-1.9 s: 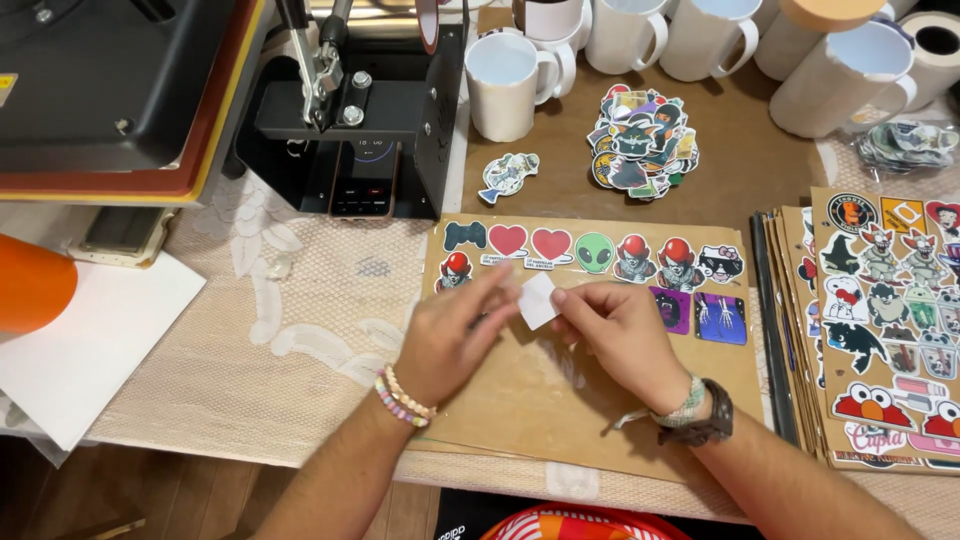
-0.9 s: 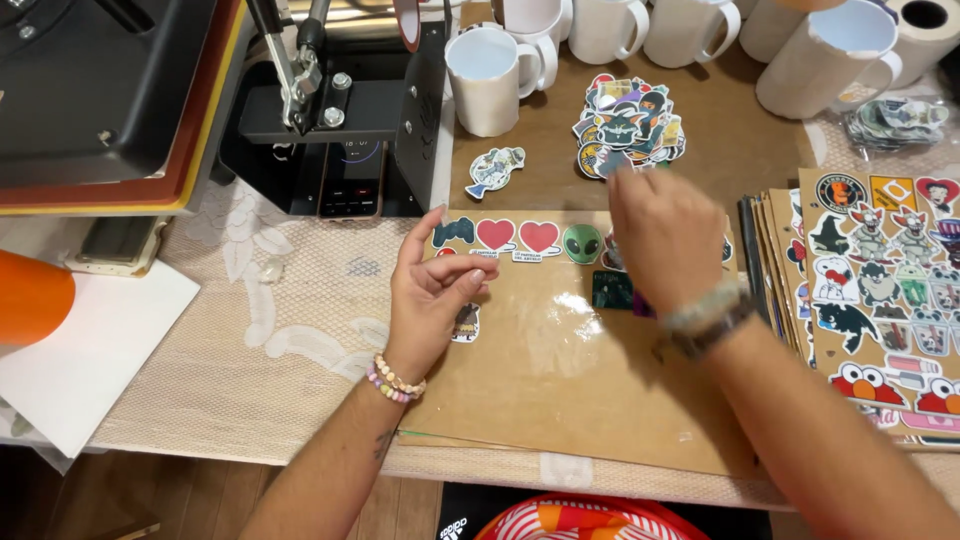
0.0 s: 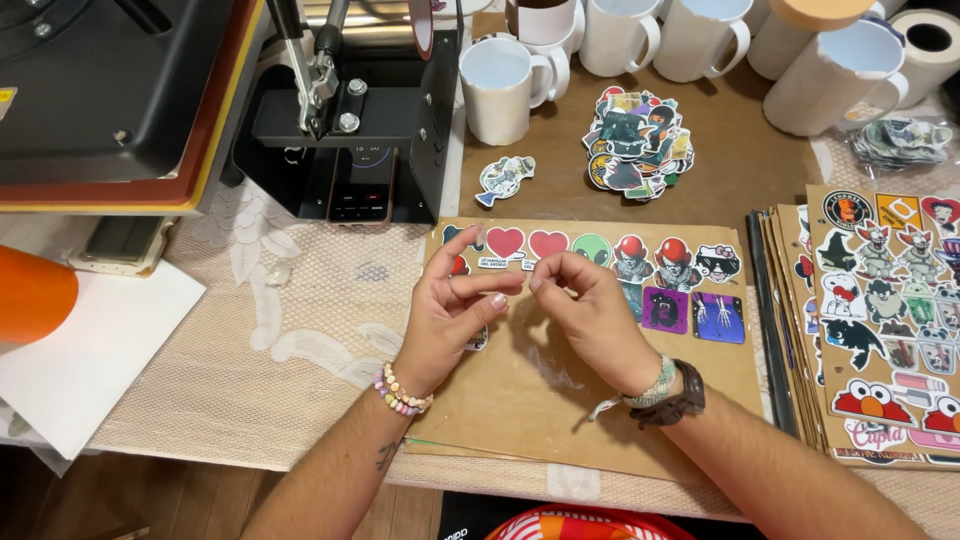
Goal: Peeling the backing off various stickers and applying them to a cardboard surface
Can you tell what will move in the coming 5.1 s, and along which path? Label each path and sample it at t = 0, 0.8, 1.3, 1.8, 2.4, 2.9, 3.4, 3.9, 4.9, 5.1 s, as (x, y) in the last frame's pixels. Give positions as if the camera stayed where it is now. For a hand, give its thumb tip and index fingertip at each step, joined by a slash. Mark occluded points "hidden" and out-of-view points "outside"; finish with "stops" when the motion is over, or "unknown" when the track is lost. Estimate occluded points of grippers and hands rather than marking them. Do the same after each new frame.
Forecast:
small cartoon character sticker: (477, 339) (477, 339) (477, 339) (477, 339) (468, 336) (516, 404) (558, 397) (563, 409) (603, 160) (603, 160)
left hand: (504, 299)/(477, 228) (468, 280)/(474, 243) (476, 410)/(431, 265) (470, 421)/(416, 267) (468, 420)/(416, 264) (441, 341)/(392, 266) (544, 434)/(562, 429) (519, 363)/(463, 291) (573, 414)/(550, 323) (590, 415)/(580, 333)
right hand: (532, 283)/(530, 285) (521, 273)/(514, 272) (476, 350)/(480, 308) (467, 351)/(472, 317) (471, 333)/(471, 331) (548, 434)/(532, 422) (585, 435)/(571, 423) (596, 453)/(586, 432) (633, 385)/(620, 376) (655, 396)/(642, 384)

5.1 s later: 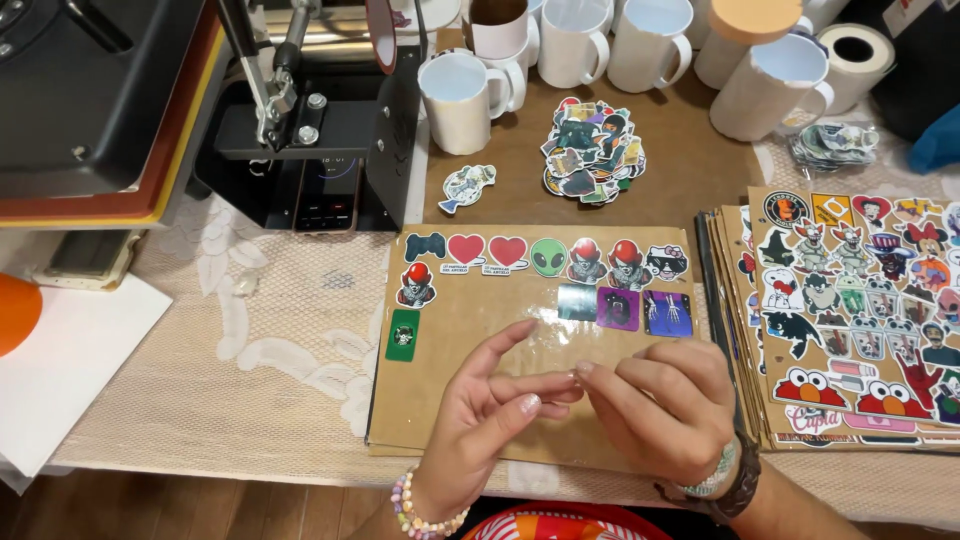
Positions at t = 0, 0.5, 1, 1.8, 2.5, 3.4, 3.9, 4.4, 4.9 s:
green rectangular sticker: (402, 334) (402, 334) (402, 334) (402, 334) (402, 334) (402, 334) (396, 342) (468, 394) (569, 302)
left hand: (537, 399)/(533, 324) (548, 426)/(570, 349) (531, 428)/(566, 339) (493, 398)/(489, 331) (401, 366)/(392, 343) (424, 420)/(348, 272) (423, 419)/(349, 270) (384, 349)/(308, 260) (557, 294)/(518, 226)
right hand: (596, 379)/(585, 368) (591, 346)/(591, 340) (581, 371)/(566, 342) (510, 383)/(488, 344) (459, 362)/(455, 345) (391, 350)/(412, 307) (404, 330)/(403, 327) (492, 406)/(500, 394) (610, 315)/(602, 297)

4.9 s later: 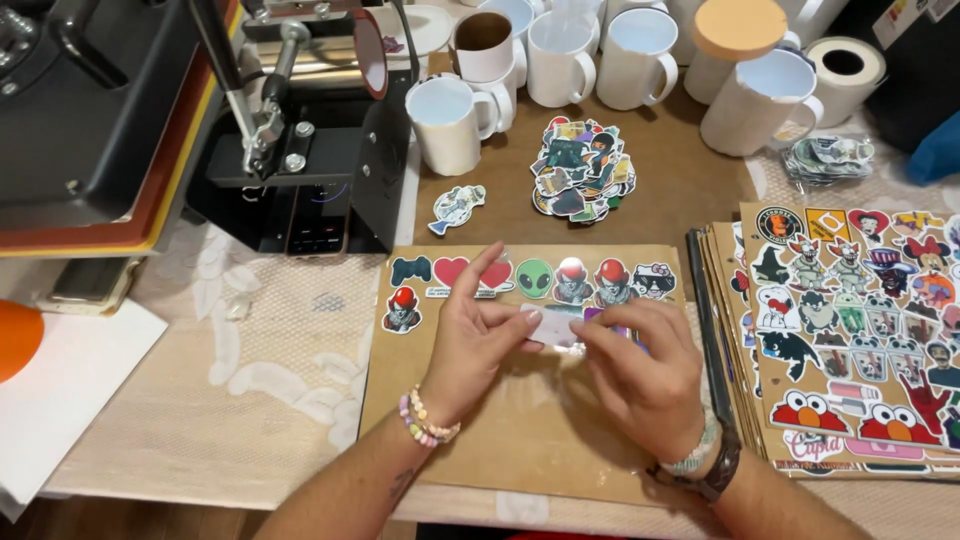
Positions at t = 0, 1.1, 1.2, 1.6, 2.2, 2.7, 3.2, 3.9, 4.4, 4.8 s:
green rectangular sticker: (554, 326) (556, 332) (558, 333) (554, 334) (566, 250) (559, 163) stops
left hand: (538, 319)/(501, 248) (547, 350)/(489, 262) (549, 349)/(491, 262) (545, 345)/(497, 263) (532, 261)/(573, 223) (610, 278)/(620, 211) (603, 313)/(612, 279) (244, 315)/(238, 302) (227, 305)/(222, 300) (218, 313)/(221, 306)
right hand: (592, 340)/(582, 321) (565, 338)/(572, 334) (570, 335)/(580, 329) (625, 303)/(613, 317) (636, 293)/(636, 280) (629, 290)/(627, 288) (615, 296)/(608, 299) (597, 317)/(584, 329) (592, 323)/(583, 336) (586, 328)/(580, 343)

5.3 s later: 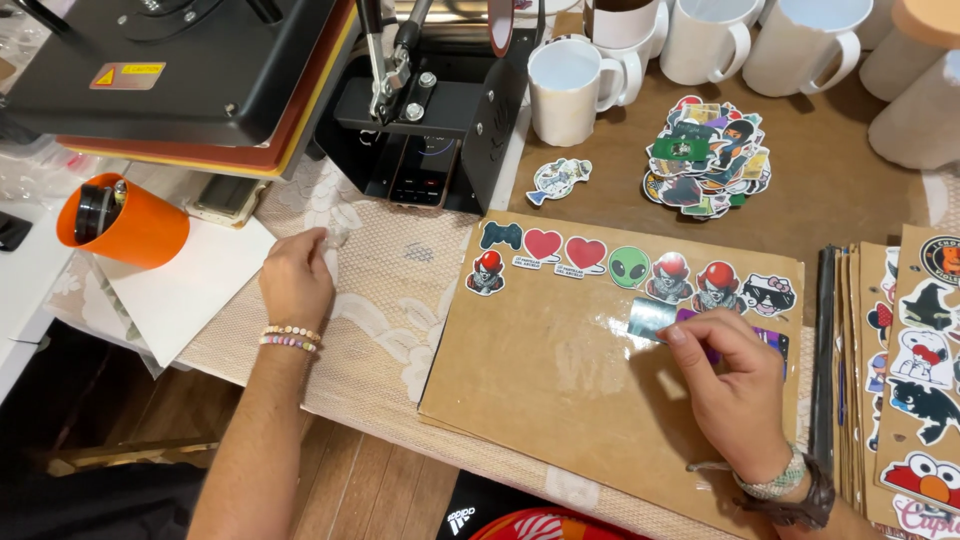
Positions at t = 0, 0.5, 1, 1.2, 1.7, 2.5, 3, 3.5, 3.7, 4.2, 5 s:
red-haired clown sticker: (485, 272) (485, 272) (485, 272) (485, 272) (491, 258) (626, 351) (623, 348) (597, 233) (698, 173) (686, 189) (686, 189)
left hand: (314, 248)/(324, 232) (361, 250)/(385, 268) (478, 289)/(480, 286) (479, 286)/(485, 280) (478, 264)/(494, 259) (612, 370)/(621, 351) (614, 350)/(626, 346) (571, 254)/(584, 240) (673, 173)/(684, 169) (508, 256)/(511, 242) (514, 248)/(510, 245)
right hand: (674, 330)/(664, 340) (651, 351)/(650, 354) (572, 428)/(559, 369) (574, 431)/(560, 371) (578, 439)/(562, 378) (640, 374)/(634, 356) (692, 335)/(682, 342) (668, 330)/(679, 313) (677, 327)/(689, 315) (633, 349)/(650, 295) (541, 280)/(538, 232)

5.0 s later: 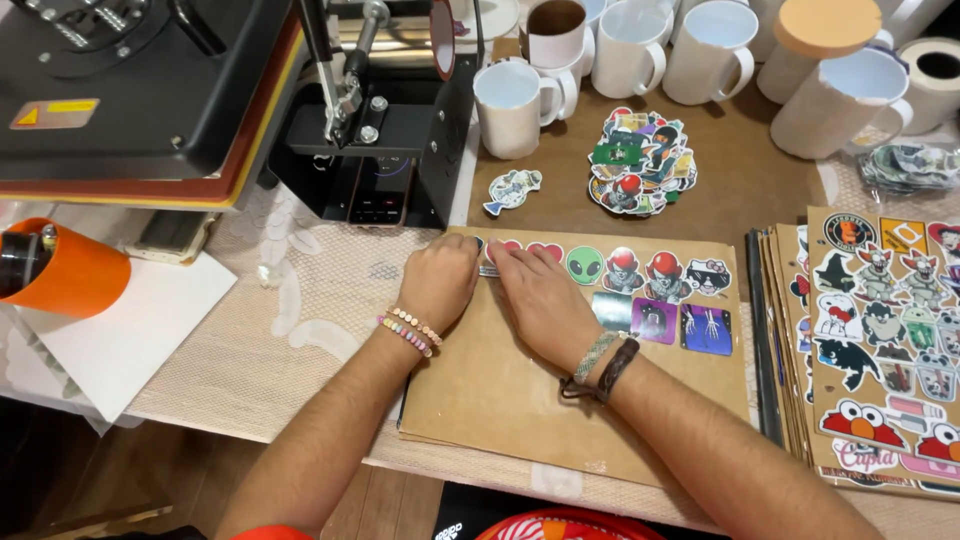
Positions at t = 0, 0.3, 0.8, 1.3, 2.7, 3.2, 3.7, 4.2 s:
game controller sticker: (477, 245) (472, 238) (488, 237) (506, 236) (620, 189) stops
teal square sticker: (612, 312) (612, 312) (612, 312) (612, 312) (612, 312) (612, 312) (612, 312) (628, 289)
left hand: (472, 260)/(467, 257) (458, 254)/(457, 258) (450, 239)/(450, 239) (507, 241)/(499, 232) (582, 458)/(607, 377) (607, 384)/(612, 274) (601, 391)/(596, 255) (597, 393)/(589, 255)
right hand: (500, 287)/(493, 242) (498, 289)/(492, 246) (496, 289)/(490, 248) (550, 241)/(566, 183) (635, 457)/(646, 367) (633, 359)/(639, 272) (590, 334)/(594, 277) (641, 284)/(678, 236)

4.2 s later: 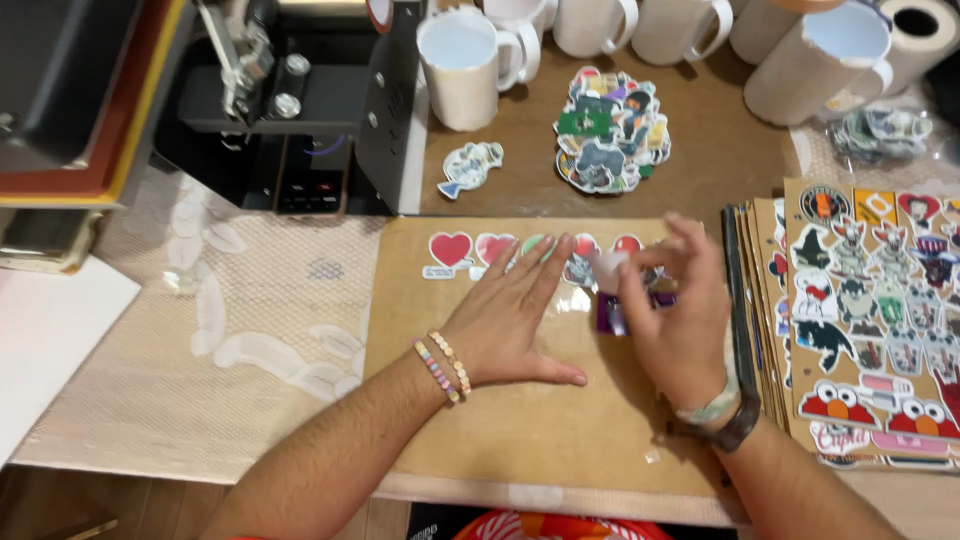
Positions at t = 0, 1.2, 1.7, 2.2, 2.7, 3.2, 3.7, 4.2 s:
teal square sticker: (607, 270) (583, 317) (583, 370) stops
left hand: (581, 391)/(567, 237) (573, 319)/(587, 286) (581, 358)/(616, 340) stops
right hand: (626, 268)/(669, 215) (653, 465)/(655, 439) (705, 425)/(697, 437) (649, 404)/(659, 392) (659, 421)/(671, 393) (655, 396)/(658, 389) (651, 403)/(662, 391) (662, 419)/(675, 387)

